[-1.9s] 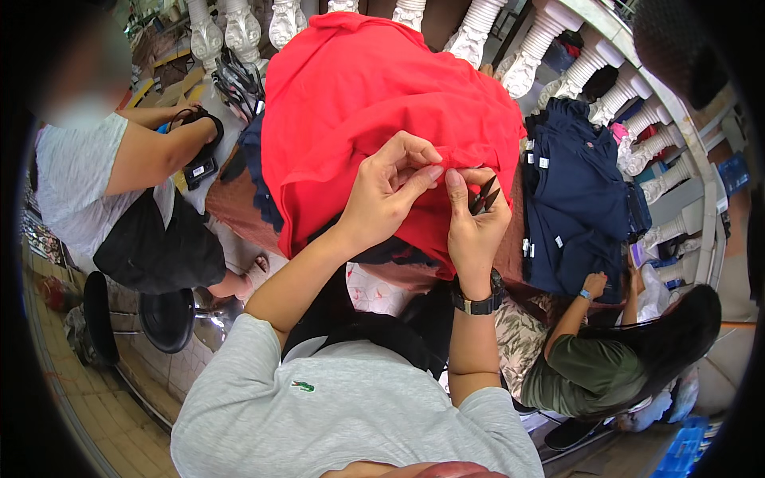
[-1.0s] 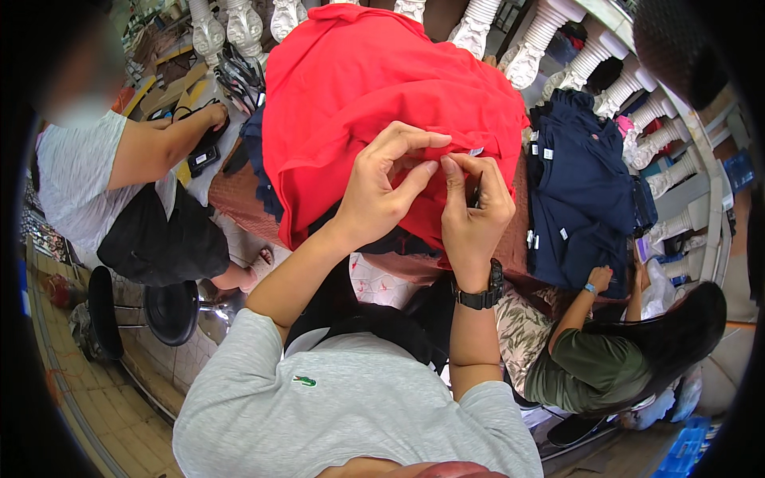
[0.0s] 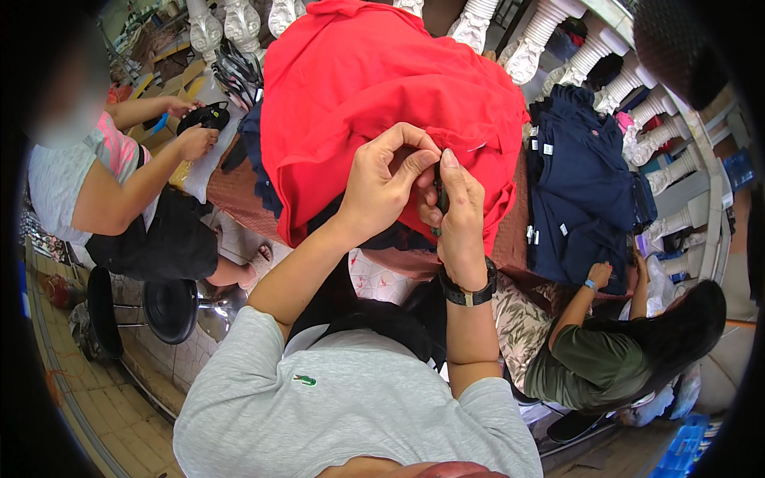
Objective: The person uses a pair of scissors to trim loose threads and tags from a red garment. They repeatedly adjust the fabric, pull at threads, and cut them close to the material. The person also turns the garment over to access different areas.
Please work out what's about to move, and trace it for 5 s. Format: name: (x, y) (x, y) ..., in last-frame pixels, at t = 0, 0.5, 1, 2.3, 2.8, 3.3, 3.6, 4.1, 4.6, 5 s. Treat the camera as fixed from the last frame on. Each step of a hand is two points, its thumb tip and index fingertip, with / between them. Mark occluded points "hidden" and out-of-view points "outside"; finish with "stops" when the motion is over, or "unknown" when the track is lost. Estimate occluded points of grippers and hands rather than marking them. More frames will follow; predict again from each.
small black thread scissors: (441, 194) (477, 193) (482, 194) (484, 187) (521, 179) (476, 182) (472, 202) (475, 178) (462, 189) (465, 182)
left hand: (433, 153)/(433, 158) (430, 151)/(422, 131) (443, 160)/(448, 145) (437, 158)/(429, 139) (423, 135)/(440, 106) (423, 142)/(438, 106) (425, 139)/(433, 98) (429, 150)/(420, 90) (390, 180)/(394, 144) (424, 132)/(421, 133)
right hand: (453, 157)/(426, 182) (452, 150)/(465, 146) (450, 165)/(466, 160) (461, 156)/(466, 160) (502, 148)/(484, 160) (446, 156)/(450, 141) (438, 173)/(446, 173) (445, 160)/(461, 141) (426, 163)/(453, 134) (436, 156)/(461, 131)

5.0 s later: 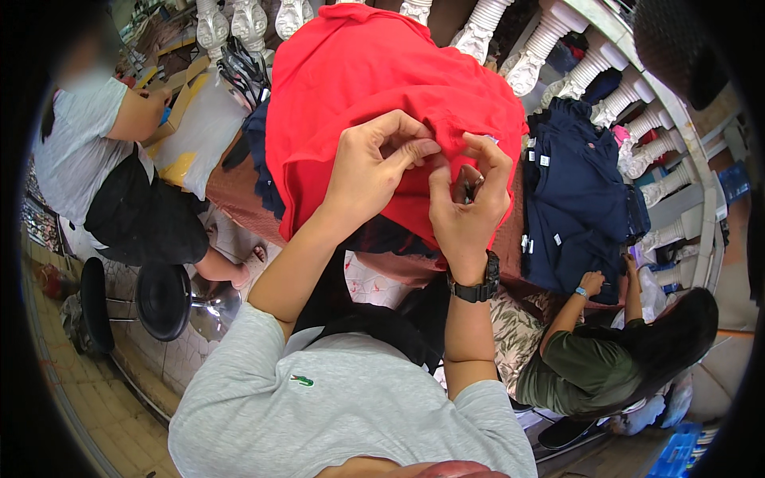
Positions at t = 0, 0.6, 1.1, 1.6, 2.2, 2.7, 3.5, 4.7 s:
red shirt: (387, 105) (377, 97) (386, 100) (398, 100) (401, 105) (399, 106) (399, 107) (401, 125)
small black thread scissors: (467, 190) (464, 177) (508, 172) (517, 188) (515, 197) (510, 191) (507, 190) (505, 208)
left hand: (431, 140)/(428, 142) (435, 115)/(430, 121) (458, 119)/(451, 121) (473, 158)/(466, 139) (481, 144)/(477, 150) (488, 147)/(486, 153) (494, 159)/(489, 158) (380, 129)/(391, 105)
right hand: (441, 164)/(465, 141) (447, 145)/(456, 139) (487, 142)/(478, 150) (499, 158)/(486, 166) (506, 178)/(518, 171) (502, 176)/(511, 175) (500, 168)/(509, 174) (487, 193)/(500, 181)

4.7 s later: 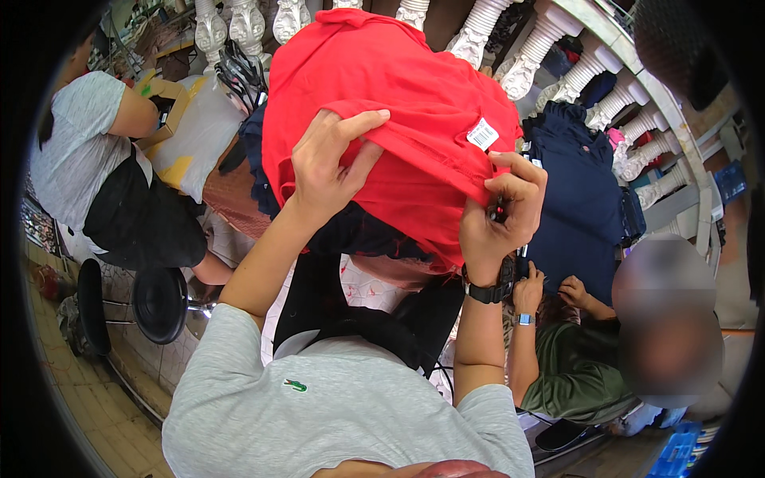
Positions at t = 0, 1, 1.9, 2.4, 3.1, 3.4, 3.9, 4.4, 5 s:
red shirt: (394, 129) (386, 107) (386, 117) (387, 121) (390, 109) (393, 135) (396, 132) (378, 135) (406, 123)
small black thread scissors: (497, 210) (464, 204) (472, 203) (436, 203) (463, 220) (488, 180) (531, 143) (509, 9) hidden
left hand: (374, 133)/(384, 110) (415, 171)/(409, 121) (424, 173)/(418, 160) (425, 176)/(421, 173) (394, 163)/(403, 135) (387, 90)/(380, 109) (370, 89)/(362, 75) (335, 28)/(337, 12) (379, 78)/(347, 67)
right hand: (479, 196)/(491, 184) (445, 185)/(439, 163) (440, 178)/(453, 174) (453, 175)/(417, 211) (437, 194)/(457, 179) (463, 164)/(458, 164) (524, 120)/(522, 130) (478, 7)/(476, 15) (478, 39)/(489, 35)

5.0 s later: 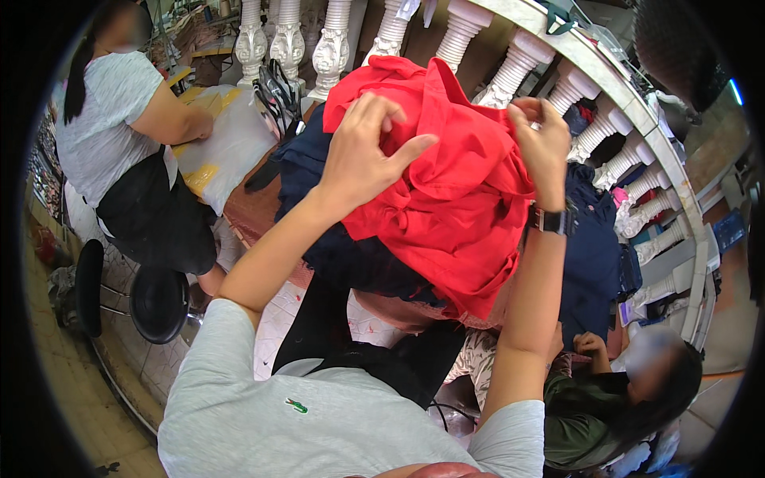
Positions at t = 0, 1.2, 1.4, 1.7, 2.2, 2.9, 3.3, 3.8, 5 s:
small black thread scissors: hidden (485, 208) (487, 208) (480, 219) (488, 215) (468, 217) (468, 221) (462, 216) (459, 207)
left hand: (426, 137)/(398, 119) (424, 157)/(417, 153) (419, 149)/(417, 152) (426, 178)/(426, 164) (431, 195)/(433, 186) (424, 180)/(423, 177) (418, 190)/(428, 183) (434, 186)/(433, 182) (423, 182)/(420, 181)
right hand: (512, 107)/(520, 103) (456, 202)/(469, 186) (455, 201)/(470, 186) (455, 209)/(472, 191) (469, 194)/(473, 183) (448, 211)/(453, 203) (447, 213)/(451, 207) (443, 208)/(448, 204) (443, 197)/(446, 195)

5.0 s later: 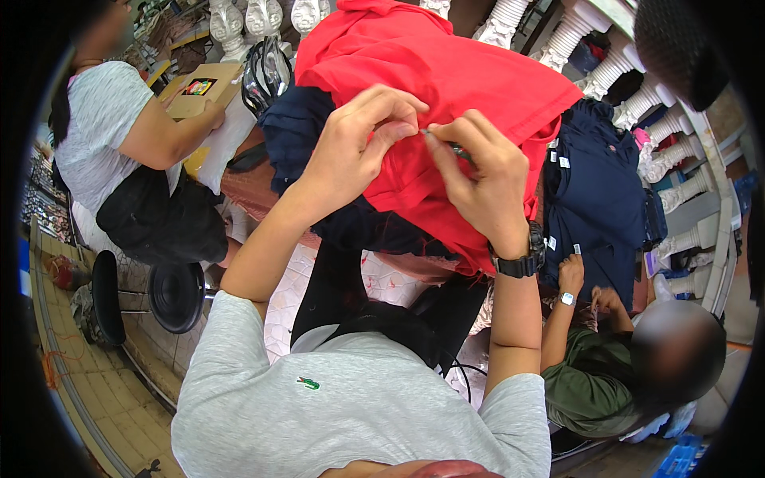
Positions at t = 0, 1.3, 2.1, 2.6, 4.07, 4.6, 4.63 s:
red shirt: (440, 114) (417, 121) (421, 128) (420, 132) (429, 131) (422, 133) (422, 132)
small black thread scissors: (458, 151) (480, 100) (473, 100) (473, 111) (488, 96) (441, 97) (440, 98)
left hand: (410, 126)/(405, 125) (390, 109)/(392, 85) (398, 100)/(394, 92) (397, 93)/(388, 94) (433, 70)/(422, 65) (401, 51)/(399, 57) (402, 51)/(400, 57)
right hand: (436, 141)/(440, 138) (437, 87)/(453, 55) (437, 97)/(458, 55) (435, 110)/(460, 53) (443, 106)/(487, 45) (426, 97)/(438, 85) (425, 96)/(437, 85)

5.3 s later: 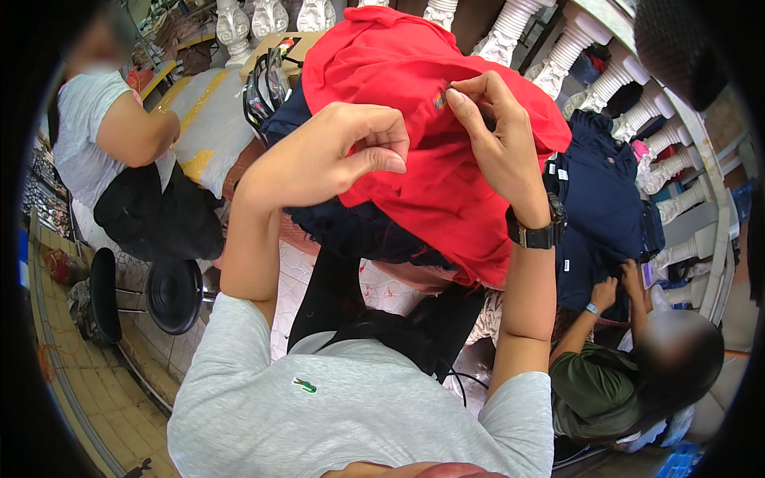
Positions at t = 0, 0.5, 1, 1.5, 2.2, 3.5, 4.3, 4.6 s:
red shirt: (436, 143) (425, 139) (419, 140) (419, 140) (433, 140) (425, 142) (418, 143) (416, 146)
small black thread scissors: (488, 119) (473, 123) (446, 111) (453, 113) (508, 113) (478, 122) (456, 101) (505, 105)
left hand: (402, 165)/(389, 159) (371, 145)/(362, 145) (387, 69)/(392, 81) (390, 63)/(397, 77) (403, 133)/(412, 111) (376, 108)/(378, 91) (397, 85)/(394, 77) (361, 178)/(356, 173)
right hand: (452, 95)/(458, 97) (435, 103)/(439, 102) (428, 105)/(437, 102) (430, 107)/(440, 103) (467, 87)/(472, 90) (437, 108)/(447, 106) (411, 109)/(415, 102) (456, 98)/(454, 84)

